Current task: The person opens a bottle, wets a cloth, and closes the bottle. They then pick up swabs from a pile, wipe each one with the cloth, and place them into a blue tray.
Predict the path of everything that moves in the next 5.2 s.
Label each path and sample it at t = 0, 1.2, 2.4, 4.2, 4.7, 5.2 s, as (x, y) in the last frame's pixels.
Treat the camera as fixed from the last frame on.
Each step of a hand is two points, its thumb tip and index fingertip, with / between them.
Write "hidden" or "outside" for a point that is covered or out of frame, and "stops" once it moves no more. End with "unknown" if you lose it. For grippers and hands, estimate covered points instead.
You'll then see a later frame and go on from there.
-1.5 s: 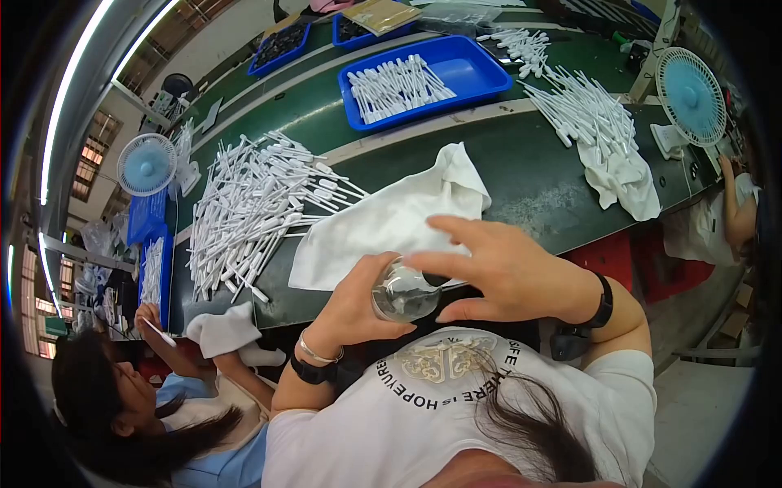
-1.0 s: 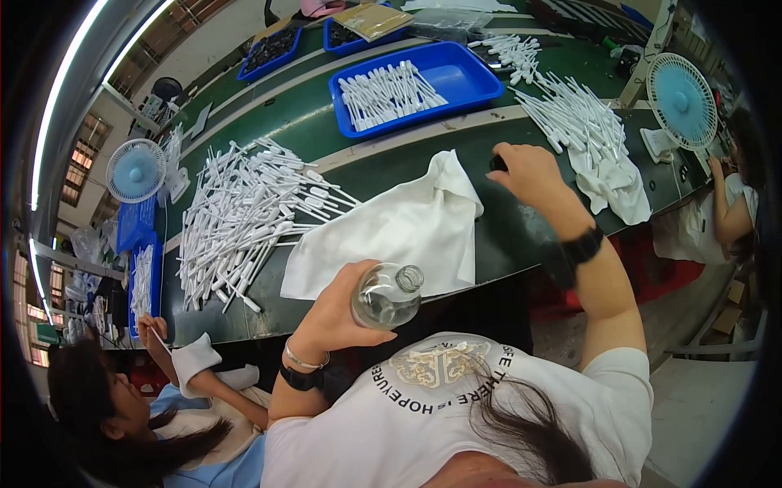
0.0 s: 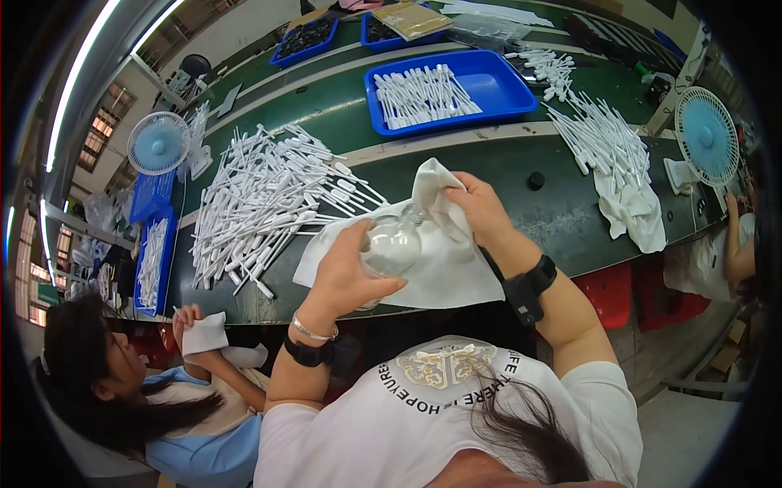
clear bottle: (393, 244) (419, 220) (346, 263) (307, 209) (294, 95) (290, 95)
black bottle cap: (535, 181) (535, 181) (535, 181) (328, 162) (277, 73) (272, 71)
white cloth: (428, 254) (440, 263) (431, 248) (395, 256) (408, 249) (417, 241)
left hand: (399, 283)/(370, 221) (403, 244)/(394, 193) (365, 289)/(327, 233) (353, 237)/(317, 189) (311, 93)/(280, 94) (296, 99)/(270, 98)
right hand: (445, 190)/(437, 177) (457, 196)/(445, 182) (453, 209)/(457, 202) (450, 194)/(453, 162) (470, 187)/(483, 177) (460, 197)/(466, 189)

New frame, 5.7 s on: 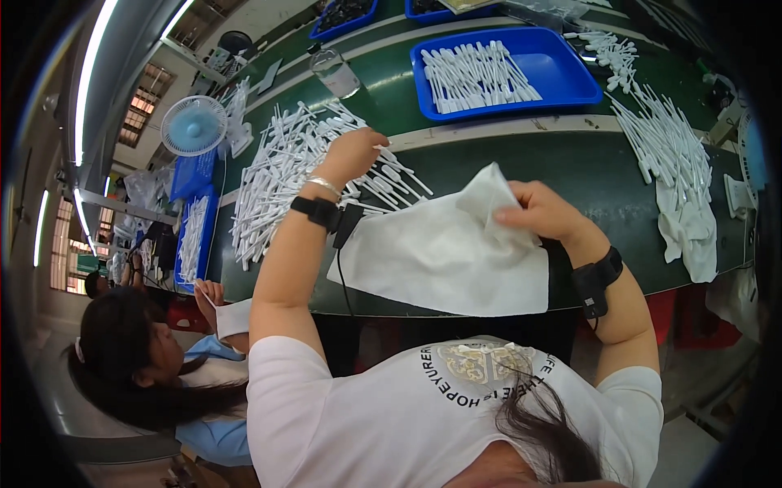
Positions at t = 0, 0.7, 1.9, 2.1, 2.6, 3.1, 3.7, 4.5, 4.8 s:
white cloth: (446, 250) (483, 242) (470, 244) (475, 212) (459, 254) (447, 257) (448, 245) (457, 266) (464, 272)
white swab: hidden (454, 152) (506, 181) (505, 183) (501, 187) (485, 197) (445, 175) (438, 187) (435, 206)
left hand: (375, 152)/(382, 147) (450, 190)/(459, 183) (488, 220)/(492, 213) (486, 218)/(495, 216) (478, 220)/(477, 185) (464, 200)/(460, 164) (442, 171)/(450, 170) (430, 182)/(438, 178) (434, 205)/(440, 200)
right hand: (499, 220)/(491, 210) (510, 176)/(504, 165) (500, 193)/(490, 181) (539, 152)/(525, 143) (483, 202)/(476, 193) (478, 214)/(478, 202) (481, 197)/(469, 185) (471, 222)/(455, 226) (483, 244)/(463, 255)

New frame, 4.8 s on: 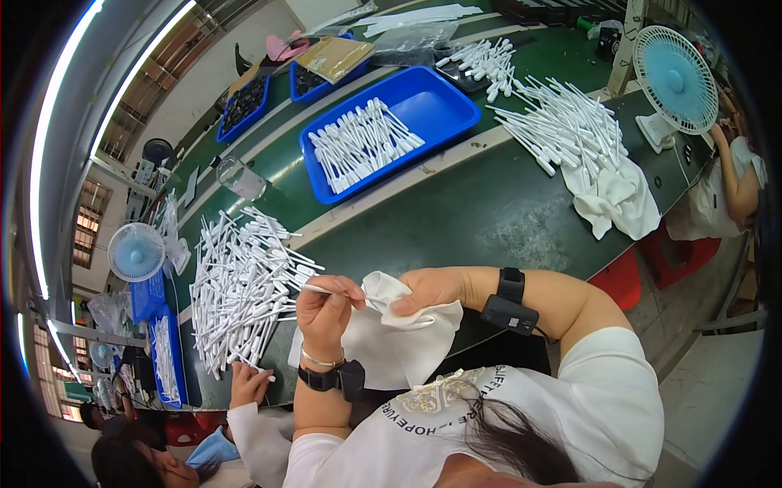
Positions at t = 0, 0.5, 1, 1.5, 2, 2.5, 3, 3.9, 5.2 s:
white cloth: (393, 335) (382, 309) (396, 305) (379, 314) (375, 321) (378, 323) (381, 305) (410, 296) (416, 311)
white swab: (338, 294) (385, 191) (364, 127) hidden hidden hidden hidden hidden hidden
white swab: hidden hidden hidden hidden hidden hidden hidden (374, 226) (397, 214)
left hand: (338, 293)/(341, 287) (387, 229)/(400, 214) (369, 130)/(374, 127) (372, 131)/(377, 113) (302, 270)/(305, 266) (290, 274)/(290, 272) (291, 249)/(290, 237) (387, 253)/(383, 259) (408, 247)/(411, 242)
right hand: (394, 310)/(386, 322) (401, 219)/(391, 235) (385, 247)/(379, 260) (387, 243)/(386, 255) (390, 247)/(388, 255) (371, 256)/(385, 268) (394, 236)/(391, 236) (429, 189)/(418, 199) (413, 212)/(403, 219)

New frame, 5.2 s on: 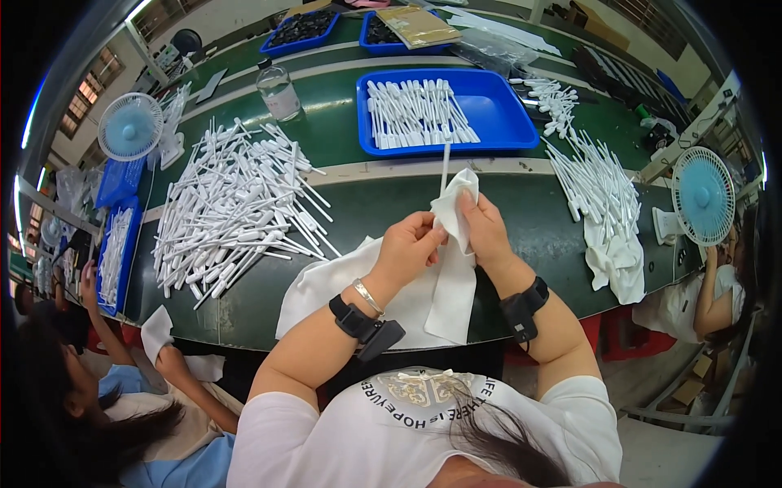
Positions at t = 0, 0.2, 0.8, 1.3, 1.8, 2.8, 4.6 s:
white cloth: (422, 293) (422, 296) (421, 302) (415, 299) (402, 306) (414, 300) (419, 289)
white swab: (442, 193) (455, 203) (462, 218) (455, 206) (408, 205) (401, 218) (391, 194)
left hand: (441, 228)/(442, 225) (447, 237)/(444, 233) (440, 239)/(440, 247) (431, 243)/(429, 225) (410, 209)/(407, 189) (391, 208)/(404, 204) (378, 197)/(388, 189)
right hand: (458, 197)/(442, 200) (446, 214)/(438, 212) (473, 193)/(454, 204) (445, 213)/(435, 214) (417, 244)/(421, 231) (426, 243)/(411, 250) (431, 221)/(441, 197)

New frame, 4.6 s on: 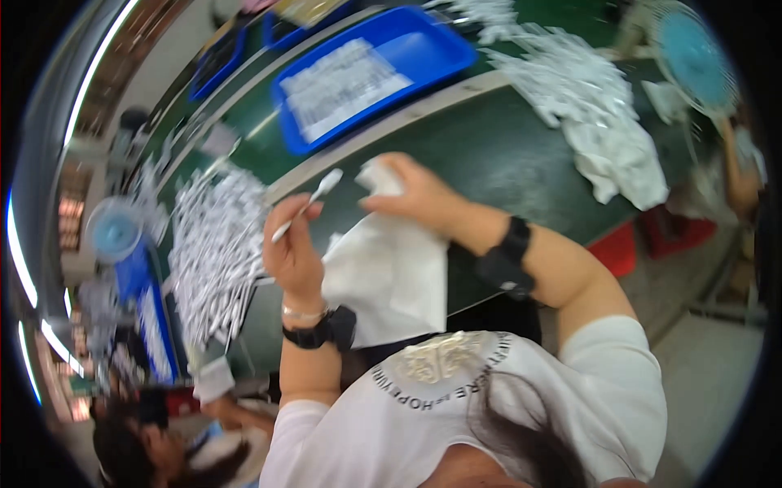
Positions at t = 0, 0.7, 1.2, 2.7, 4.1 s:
white cloth: (389, 274) (380, 282) (380, 259) (359, 309) (378, 271)
white swab: (308, 205) (327, 85) hidden hidden hidden
white swab: hidden hidden hidden (296, 206) (368, 175)
left hand: (298, 214)/(302, 202) (321, 87)/(335, 77) (387, 289)/(389, 256) (309, 247)/(323, 234) (374, 217)/(380, 214)
right hand: (369, 204)/(375, 172) (388, 211)/(370, 200) (385, 183)/(379, 173) (373, 236)/(371, 220) (396, 181)/(388, 170)

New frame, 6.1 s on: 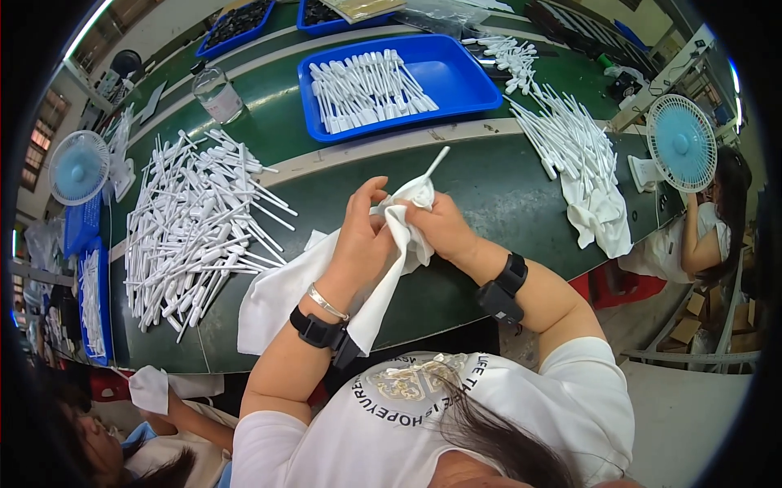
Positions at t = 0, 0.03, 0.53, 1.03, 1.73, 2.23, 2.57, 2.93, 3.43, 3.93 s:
white cloth: (373, 278) (376, 279) (359, 288) (361, 294) (385, 282) (358, 278) (359, 282) (354, 289) (347, 284) (349, 284)
white swab: (413, 185) (422, 184) (359, 205) (373, 203) (403, 241) (371, 76) hidden hidden hidden hidden
left hand: (394, 216)/(388, 191) (394, 215)/(389, 191) (342, 187)/(351, 183) (365, 192)/(376, 196) (399, 246)/(401, 245) (368, 82)/(378, 78) (345, 80)/(350, 78) (256, 185)/(262, 185) (220, 189)/(231, 181) (233, 161)/(241, 154)
right hand: (405, 204)/(398, 202) (408, 202)/(401, 199) (393, 225)/(388, 227) (391, 215)/(390, 222) (404, 192)/(402, 223) (399, 208)/(404, 208) (401, 231)/(415, 215) (421, 224)/(409, 220) (414, 206)/(404, 196) (410, 207)/(401, 202)

